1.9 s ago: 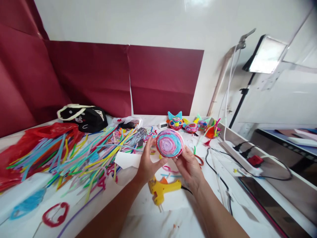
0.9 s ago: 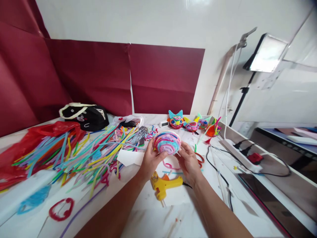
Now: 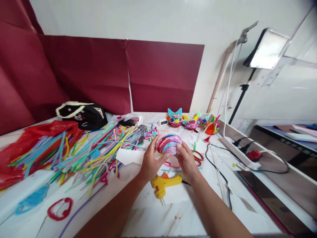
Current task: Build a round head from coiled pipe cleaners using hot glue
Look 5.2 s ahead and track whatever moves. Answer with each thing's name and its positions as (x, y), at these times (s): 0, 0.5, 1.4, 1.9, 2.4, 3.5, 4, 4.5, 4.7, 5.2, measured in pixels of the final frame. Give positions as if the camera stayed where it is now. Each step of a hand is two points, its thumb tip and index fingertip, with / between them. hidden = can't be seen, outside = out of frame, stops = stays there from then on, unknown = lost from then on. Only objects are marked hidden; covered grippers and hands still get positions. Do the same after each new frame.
multicolored coiled pipe cleaner dome: (169, 143) (172, 143) (170, 145) (170, 144) (170, 144) (163, 138) (148, 130) (148, 132) (150, 133) (152, 135)
short pink pipe cleaner: (171, 167) (171, 167) (171, 167) (171, 167) (171, 167) (171, 167) (171, 167) (171, 167) (163, 166) (160, 167)
left hand: (168, 154)/(159, 136) (164, 147)/(164, 150) (159, 144)/(163, 150) (162, 147)/(162, 152) (165, 150)/(163, 154) (158, 145)/(156, 149) (143, 137)/(142, 141) (144, 138)/(142, 142) (145, 138)/(144, 142) (149, 140)/(146, 143)
right hand: (177, 144)/(174, 141) (183, 141)/(176, 141) (174, 147)/(173, 144) (176, 145)/(171, 146) (176, 144)/(170, 147) (182, 142)/(182, 143) (182, 142)/(182, 151) (171, 162)/(172, 164) (171, 162)/(172, 165) (167, 165)/(169, 166)

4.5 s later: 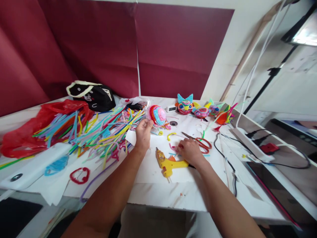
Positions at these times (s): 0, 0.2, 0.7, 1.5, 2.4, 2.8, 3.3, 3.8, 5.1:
multicolored coiled pipe cleaner dome: (157, 115) (159, 116) (161, 118) (164, 125) (172, 126) (174, 129) (173, 129) (174, 126) (183, 122)
short pink pipe cleaner: (174, 147) (173, 148) (171, 149) (181, 130) (204, 137) hidden hidden hidden (213, 135)
left hand: (153, 120)/(151, 124) (154, 121)/(152, 125) (158, 122)/(155, 126) (161, 124)/(159, 129) (160, 126)/(160, 127) (160, 127)/(162, 125) (158, 122)/(159, 121) (165, 129)/(168, 119) (168, 128)/(168, 122)
right hand: (178, 147)/(178, 149) (177, 147)/(178, 149) (173, 148)/(175, 150) (180, 135)/(179, 132) (194, 127)/(193, 124) (190, 134)/(187, 130) (187, 138)/(187, 134) (184, 137)/(185, 135) (192, 130)/(193, 129)

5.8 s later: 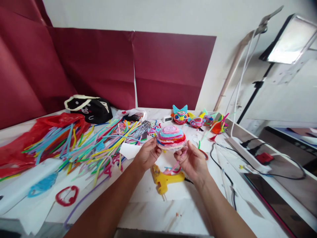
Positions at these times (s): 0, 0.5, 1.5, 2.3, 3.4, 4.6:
multicolored coiled pipe cleaner dome: (170, 138) (173, 135) (166, 136) (156, 133) (149, 132) (158, 133)
yellow hot glue gun: (163, 180) (163, 180) (163, 180) (163, 180) (165, 165) (171, 163)
short pink pipe cleaner: (179, 167) (176, 165) (171, 169) (180, 164) hidden (177, 149)
left hand: (160, 140)/(158, 138) (163, 142)/(168, 140) (163, 141)/(162, 140) (155, 135)/(153, 134) (149, 134)/(147, 135) (157, 138)/(155, 140)
right hand: (187, 142)/(186, 147) (184, 143)/(184, 143) (176, 146)/(175, 150) (179, 148)/(178, 144) (169, 172)/(166, 163) (173, 168)/(172, 166)

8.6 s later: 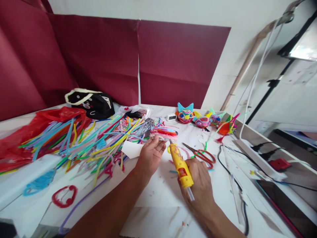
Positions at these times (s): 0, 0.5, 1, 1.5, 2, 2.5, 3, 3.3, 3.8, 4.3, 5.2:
left hand: (158, 137)/(156, 138) (158, 137)/(156, 138) (158, 137)/(156, 138) (158, 136)/(155, 137) (161, 136)/(159, 139) (164, 137)/(163, 137) (163, 137)/(161, 139) (163, 137)/(161, 139) (163, 138)/(161, 139) (161, 136)/(158, 139) (161, 137)/(157, 138)

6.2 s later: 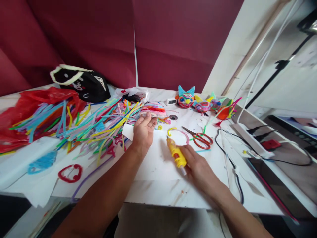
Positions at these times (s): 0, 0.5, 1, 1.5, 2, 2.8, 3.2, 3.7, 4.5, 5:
multicolored coiled pipe cleaner dome: (153, 112) (157, 114) (159, 115) (164, 116) (164, 117) (166, 119) (168, 120) (170, 120) stops
yellow hot glue gun: (176, 153) (165, 171) stops
short pink pipe cleaner: (186, 137) (178, 146) (182, 136) (175, 127) (175, 127) (176, 128) (176, 129) (176, 130) stops
left hand: (152, 112)/(149, 115) (156, 114)/(153, 117) (161, 116)/(157, 118) (167, 120)/(165, 122) (168, 120)/(167, 122) (169, 121)/(168, 122) (170, 122)/(169, 123) (172, 123)/(173, 122) (178, 130)/(175, 124) (176, 127)/(171, 122)
right hand: (181, 160)/(175, 150) (182, 149)/(178, 147) (182, 136)/(181, 139) (179, 129)/(179, 133) (179, 130)/(178, 133) (178, 129)/(179, 135) (177, 128)/(180, 137) (176, 129)/(182, 138) (176, 131)/(183, 140) (178, 131)/(182, 140)

